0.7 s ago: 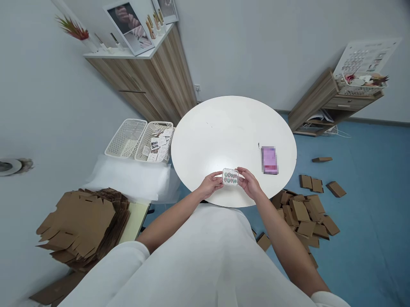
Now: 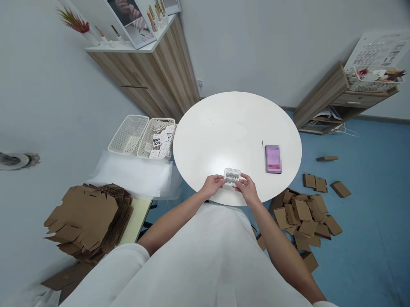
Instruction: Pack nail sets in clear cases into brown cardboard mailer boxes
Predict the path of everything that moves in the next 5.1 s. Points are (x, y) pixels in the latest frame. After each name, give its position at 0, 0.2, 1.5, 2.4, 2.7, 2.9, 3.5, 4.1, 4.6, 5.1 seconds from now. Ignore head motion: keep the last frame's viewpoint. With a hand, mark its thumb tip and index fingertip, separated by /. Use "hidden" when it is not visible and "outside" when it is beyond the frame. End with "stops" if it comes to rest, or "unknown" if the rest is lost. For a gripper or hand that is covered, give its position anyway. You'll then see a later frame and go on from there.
clear plastic case of press-on nails: (232, 177) (230, 176) (184, 147) stops
white foam wrapping sheet: hidden hidden hidden hidden hidden hidden (127, 172) (130, 175) (131, 174) (144, 172)
left hand: (226, 181)/(225, 179) (224, 179)/(223, 175) (182, 154)/(179, 146) (177, 184)/(177, 178) (171, 196)/(169, 192) (165, 194)/(163, 190) (155, 186)/(152, 180) (145, 182)/(141, 178) (138, 178)/(141, 182) (146, 180)/(143, 176)
right hand: (236, 182)/(239, 175) (234, 181)/(238, 175) (186, 154)/(189, 147) (196, 174)/(198, 168) (188, 179)/(188, 176) (179, 177)/(180, 174) (153, 176)/(160, 170) (137, 171)/(143, 170) (142, 173)/(146, 168) (139, 167)/(143, 167)

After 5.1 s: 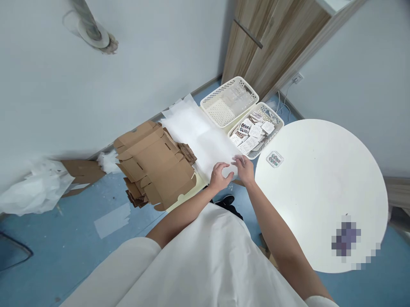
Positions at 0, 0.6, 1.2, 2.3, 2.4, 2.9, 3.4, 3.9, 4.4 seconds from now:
clear plastic case of press-on nails: (275, 159) (275, 159) (275, 159) (275, 159) (275, 159) (273, 160) (285, 171) (304, 215) (297, 219)
white foam wrapping sheet: (211, 147) (278, 172) (276, 192) (264, 184) (261, 179) (268, 191) stops
left hand: (231, 173)/(229, 166) (272, 191)/(263, 176) (285, 208)/(287, 201) (276, 198)/(280, 188) (272, 186)/(274, 173) (266, 168)/(265, 154) (272, 179)/(277, 167) (289, 220)/(296, 210) (285, 227)/(291, 220)
right hand: (238, 159)/(235, 157) (313, 214)/(315, 211) (307, 240)/(305, 231) (298, 217)/(299, 210) (292, 203)/(293, 196) (275, 173)/(278, 165) (284, 184)/(287, 175) (301, 230)/(304, 219) (295, 235)/(294, 223)

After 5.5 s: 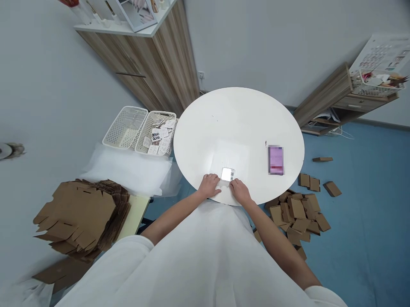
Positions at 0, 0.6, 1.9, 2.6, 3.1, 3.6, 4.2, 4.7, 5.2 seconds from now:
left hand: (220, 190)/(220, 183) (216, 177)/(218, 179) (224, 189)/(225, 182) (222, 177)/(225, 174) (215, 176)/(216, 169) (225, 191)/(229, 181) (224, 193)/(230, 181) (225, 192)/(230, 181) (227, 193)/(233, 178)
right hand: (232, 185)/(230, 187) (238, 184)/(237, 187) (230, 190)/(231, 185) (234, 175)/(233, 175) (240, 174)/(240, 170) (240, 183)/(251, 178) (240, 180)/(243, 177) (242, 178)/(244, 177) (235, 180)/(233, 176)

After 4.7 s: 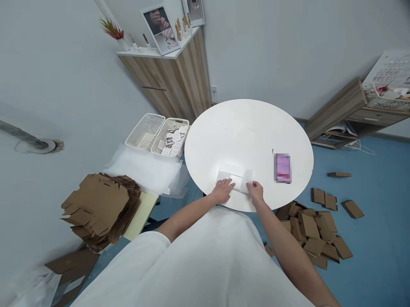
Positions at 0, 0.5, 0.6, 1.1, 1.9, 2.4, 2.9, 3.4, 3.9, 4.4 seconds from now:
white foam wrapping sheet: (235, 177) (234, 177) (234, 177) (230, 178) (230, 177) (230, 178) (230, 177) (229, 184) (230, 179) (231, 178)
left hand: (229, 196)/(235, 185) (231, 196)/(238, 182) (230, 197)/(237, 185) (223, 192)/(215, 180) (227, 187)/(226, 187) (227, 193)/(229, 188) (228, 191)/(231, 181) (225, 195)/(230, 186) (227, 181)/(224, 176) (227, 180)/(222, 175)
right hand: (247, 183)/(249, 183) (240, 185)/(238, 180) (240, 186)/(238, 180) (237, 190)/(239, 180) (231, 190)/(231, 181) (233, 184)/(232, 181) (232, 192)/(230, 180) (231, 196)/(229, 187) (234, 179)/(235, 178) (237, 185)/(241, 178)

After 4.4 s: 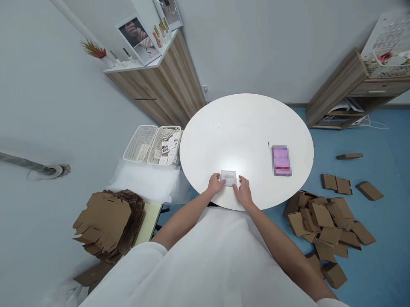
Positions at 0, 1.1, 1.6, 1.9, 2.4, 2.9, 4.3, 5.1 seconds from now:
white foam wrapping sheet: (229, 178) (211, 166) (191, 147) (188, 143) stops
left hand: (225, 181)/(220, 176) (208, 171)/(205, 167) (188, 155)/(185, 150) (188, 154)/(185, 148) (188, 165)/(187, 157) (168, 200)/(170, 194) (111, 242)/(119, 241) (97, 245)/(84, 245)
right hand: (235, 185)/(239, 177) (214, 172)/(219, 167) (193, 153)/(198, 149) unknown

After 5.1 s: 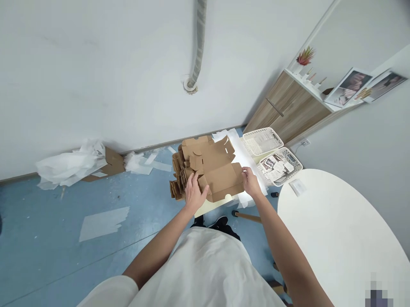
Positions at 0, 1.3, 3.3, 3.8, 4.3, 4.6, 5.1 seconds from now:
brown cardboard mailer box blank: (216, 168) (317, 243) (309, 238) (310, 244) (308, 241) (314, 242) (314, 242)
left hand: (207, 187)/(198, 174) (305, 240)/(304, 233) (297, 238)/(293, 236) (296, 248)/(291, 243) (292, 240)/(292, 241) (297, 244)/(309, 237) (299, 245)/(315, 233)
right hand: (243, 174)/(241, 171) (346, 283)/(340, 277) (317, 273)/(318, 267) unknown

